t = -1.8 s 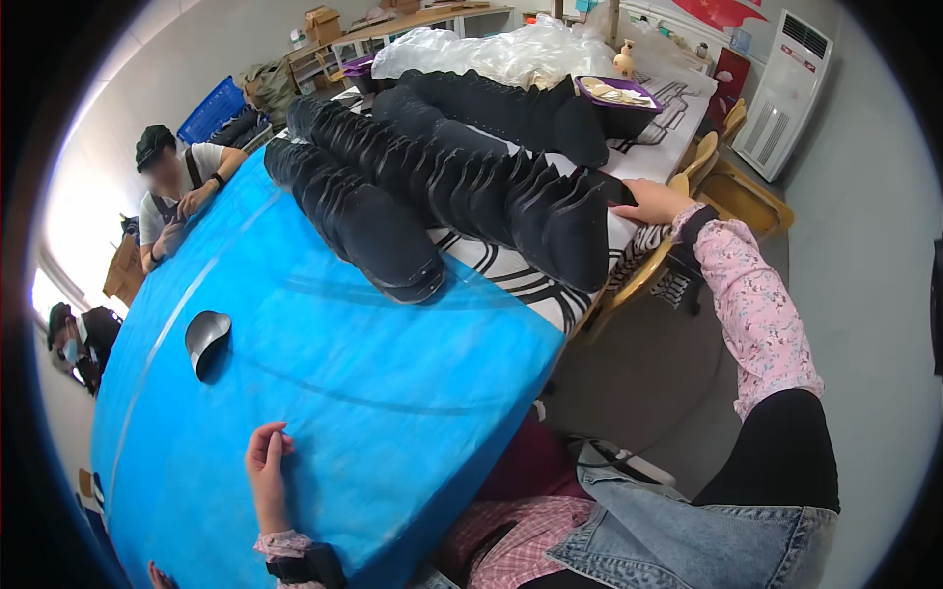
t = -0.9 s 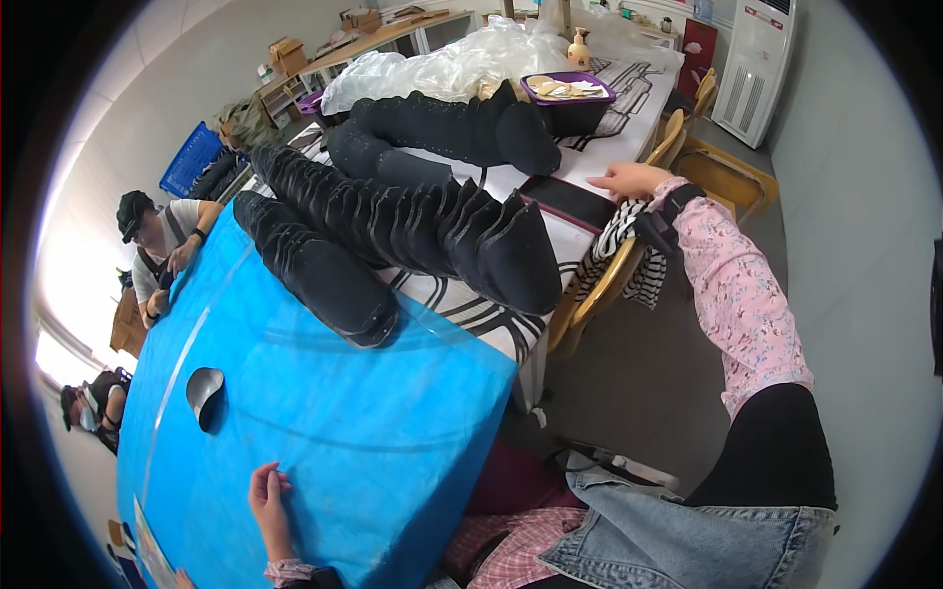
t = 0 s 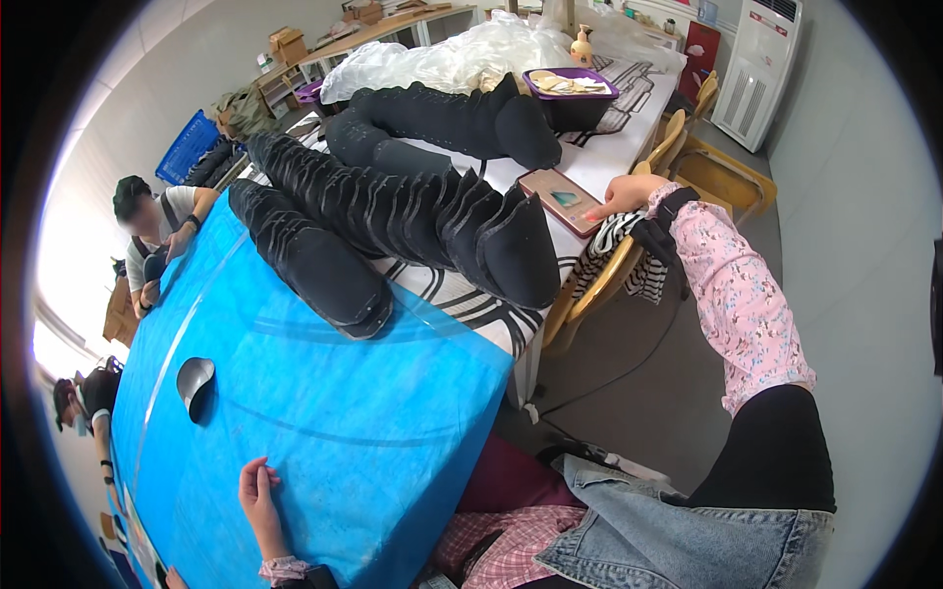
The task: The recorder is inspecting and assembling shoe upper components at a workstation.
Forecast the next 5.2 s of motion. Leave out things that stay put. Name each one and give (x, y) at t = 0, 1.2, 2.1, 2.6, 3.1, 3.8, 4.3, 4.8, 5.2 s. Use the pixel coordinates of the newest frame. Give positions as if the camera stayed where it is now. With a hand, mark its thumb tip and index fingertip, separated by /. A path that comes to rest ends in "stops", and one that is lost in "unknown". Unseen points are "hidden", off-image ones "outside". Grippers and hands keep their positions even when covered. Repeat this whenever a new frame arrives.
right hand: (589, 217)/(619, 208) (608, 242)/(601, 235) (410, 459)/(412, 457) (411, 457)/(411, 455) (411, 457)/(412, 455) (411, 458)/(411, 457) (373, 451)/(375, 458) (265, 364)/(270, 367) (306, 405)/(307, 415)

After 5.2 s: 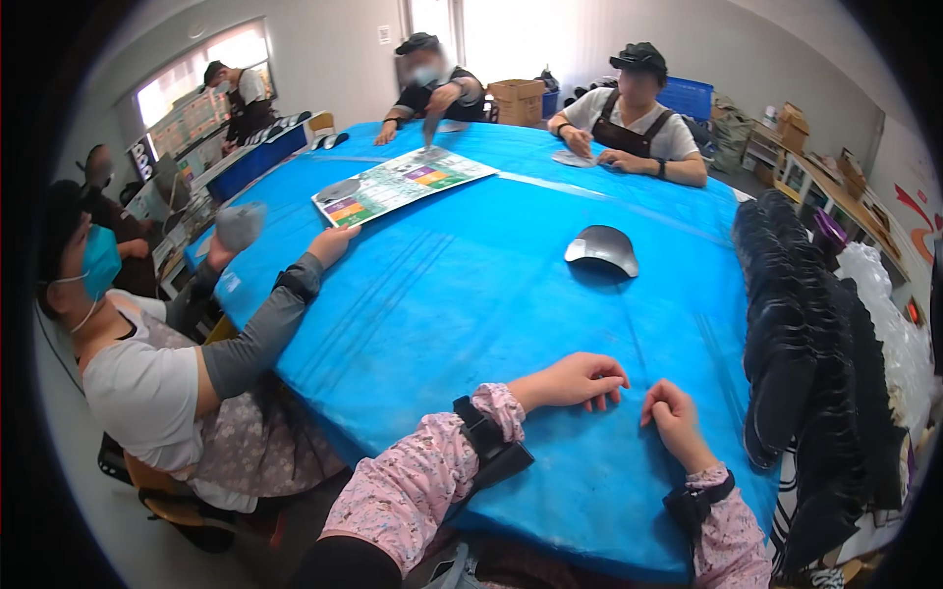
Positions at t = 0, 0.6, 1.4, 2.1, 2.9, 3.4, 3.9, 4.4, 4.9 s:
black and gray round lining piece: (239, 227) (239, 227) (613, 425) (639, 389) (657, 393) (661, 393) (669, 390) (776, 360) (767, 370)
black and gray round lining piece: (340, 188) (340, 188) (340, 188) (391, 126) (356, 218) (375, 252) (542, 269) (745, 350) (734, 376)
colorful printed poster board: (401, 183) (401, 183) (401, 183) (441, 209) (437, 333) stops
left hand: (619, 377)/(625, 383) (377, 280)/(374, 213) (593, 379)/(612, 351) (458, 274)/(437, 242) (385, 250)/(369, 212) (387, 267)/(381, 247) (498, 232)/(513, 243) (688, 373)/(705, 334) (693, 361)/(701, 323)
right hand: (653, 403)/(644, 407) (655, 399)/(646, 402) (664, 376)/(658, 341) (669, 377)/(648, 365) (695, 371)/(671, 365) (691, 371)/(664, 363) (701, 365)/(675, 353) (789, 356)/(787, 335) (786, 362)/(776, 337)

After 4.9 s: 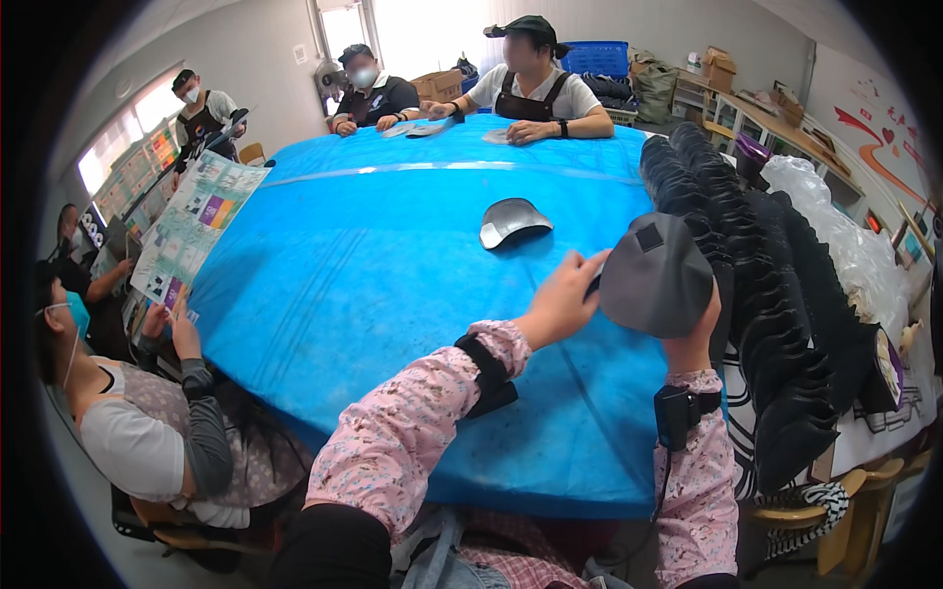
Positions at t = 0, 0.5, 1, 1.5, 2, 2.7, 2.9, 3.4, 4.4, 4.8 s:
black and gray round lining piece: (656, 277) (644, 286) (639, 292) (545, 315) (551, 295) (558, 306) (562, 312) (571, 313) (556, 312) (562, 310)
left hand: (604, 292)/(606, 256) (611, 346)/(622, 321) (573, 293)/(585, 282) (532, 288)/(560, 269) (513, 283)/(529, 255) (541, 284)/(534, 247) (542, 287)/(531, 246) (542, 283)/(549, 247) (532, 278)/(520, 236) (535, 281)/(517, 233)
right hand: (700, 274)/(684, 252) (680, 278)/(667, 259) (684, 278)/(661, 262) (594, 303)/(569, 297) (602, 288)/(600, 271) (592, 298)/(586, 277) (587, 306)/(586, 270) (592, 293)/(593, 285) (565, 316)/(578, 295) (574, 306)/(582, 302)

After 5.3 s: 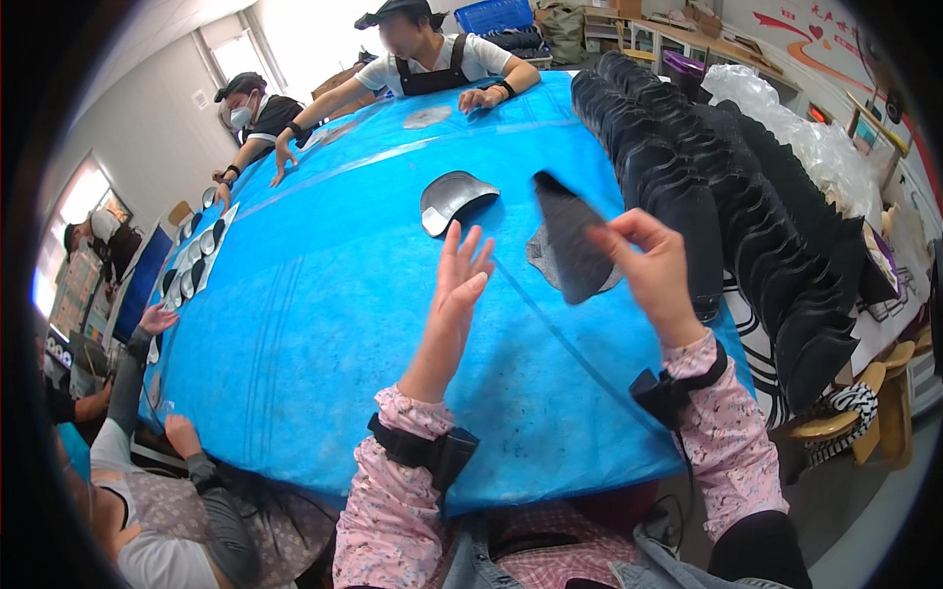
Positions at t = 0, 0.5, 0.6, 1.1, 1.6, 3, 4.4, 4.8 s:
curved black shoe heel piece: (457, 200) (457, 202) (457, 204) (415, 398) (468, 427) (637, 498) (635, 500) (649, 478)
black and gray round lining piece: (570, 239) (582, 242) (590, 234) (581, 249) (574, 395) (685, 401) stops
left hand: (486, 271)/(453, 215) (465, 222)/(406, 178) (464, 228)/(404, 181) (403, 439)/(384, 371) (474, 458)/(442, 375) (649, 556)/(561, 441) (647, 562)/(552, 442) unknown
right hand: (592, 232)/(597, 233) (601, 230)/(599, 234) (608, 222)/(605, 226) (611, 231)/(609, 237) (597, 396)/(613, 396) (625, 413)/(616, 402) (618, 412)/(603, 392) (619, 413)/(606, 394)

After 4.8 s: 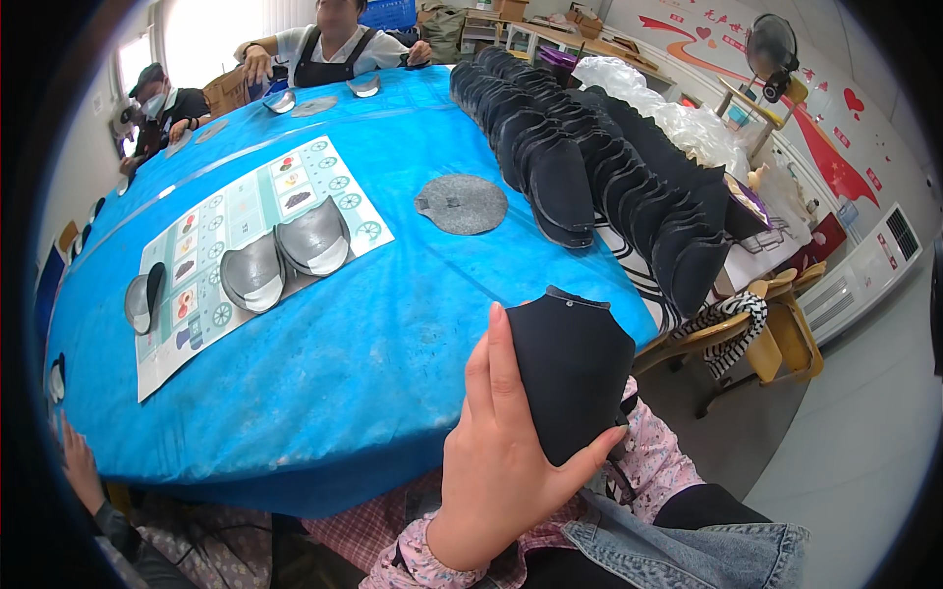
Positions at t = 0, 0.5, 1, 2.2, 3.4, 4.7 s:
curved black shoe heel piece: (569, 377) (566, 377) (558, 378) (357, 412) (305, 347) (322, 341)
black and gray round lining piece: (579, 296) (577, 297) hidden (343, 410) (283, 274) (336, 268)
right hand: (523, 324)/(506, 312) (524, 323)/(505, 313) (530, 332)/(505, 318) (357, 395)/(361, 378) (344, 304)/(293, 190) (353, 311)/(350, 267)

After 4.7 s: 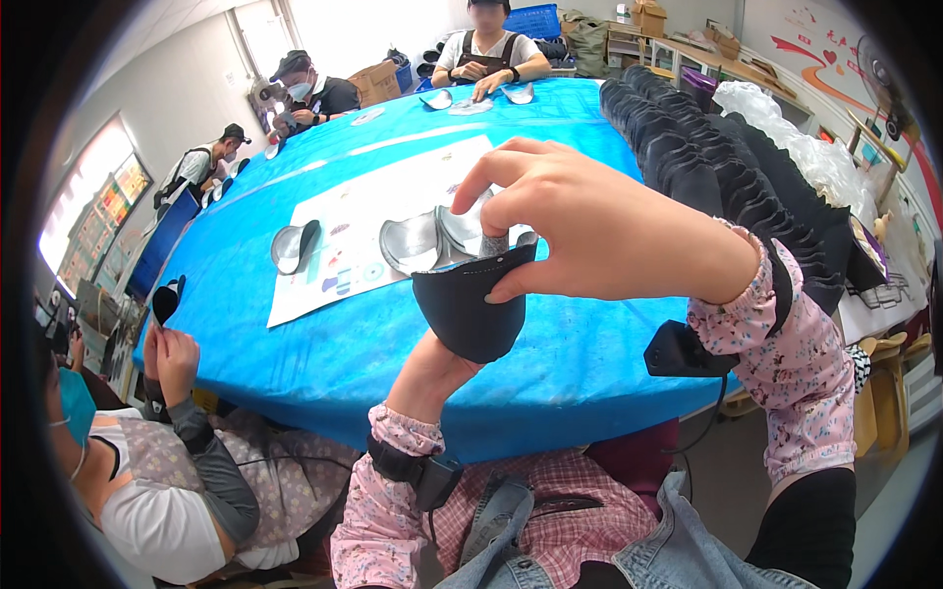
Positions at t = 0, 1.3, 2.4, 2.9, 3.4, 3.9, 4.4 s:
curved black shoe heel piece: (474, 302) (500, 361) (527, 404) (527, 419) (531, 425) (530, 424) (521, 426)
black and gray round lining piece: (498, 244) (499, 352) (527, 408) (527, 426) (531, 431) (530, 427) (521, 426)
left hand: (467, 287)/(496, 271) (462, 367)/(464, 324) (482, 375)/(491, 354) (469, 383)/(493, 357) (482, 390)/(516, 355) (501, 383)/(510, 365) (481, 373)/(469, 363)
right hand: (511, 277)/(516, 241) (562, 344)/(539, 306) (581, 363)/(560, 344) (577, 367)/(545, 350) (576, 378)/(542, 356) (565, 380)/(531, 354) (555, 369)/(561, 355)

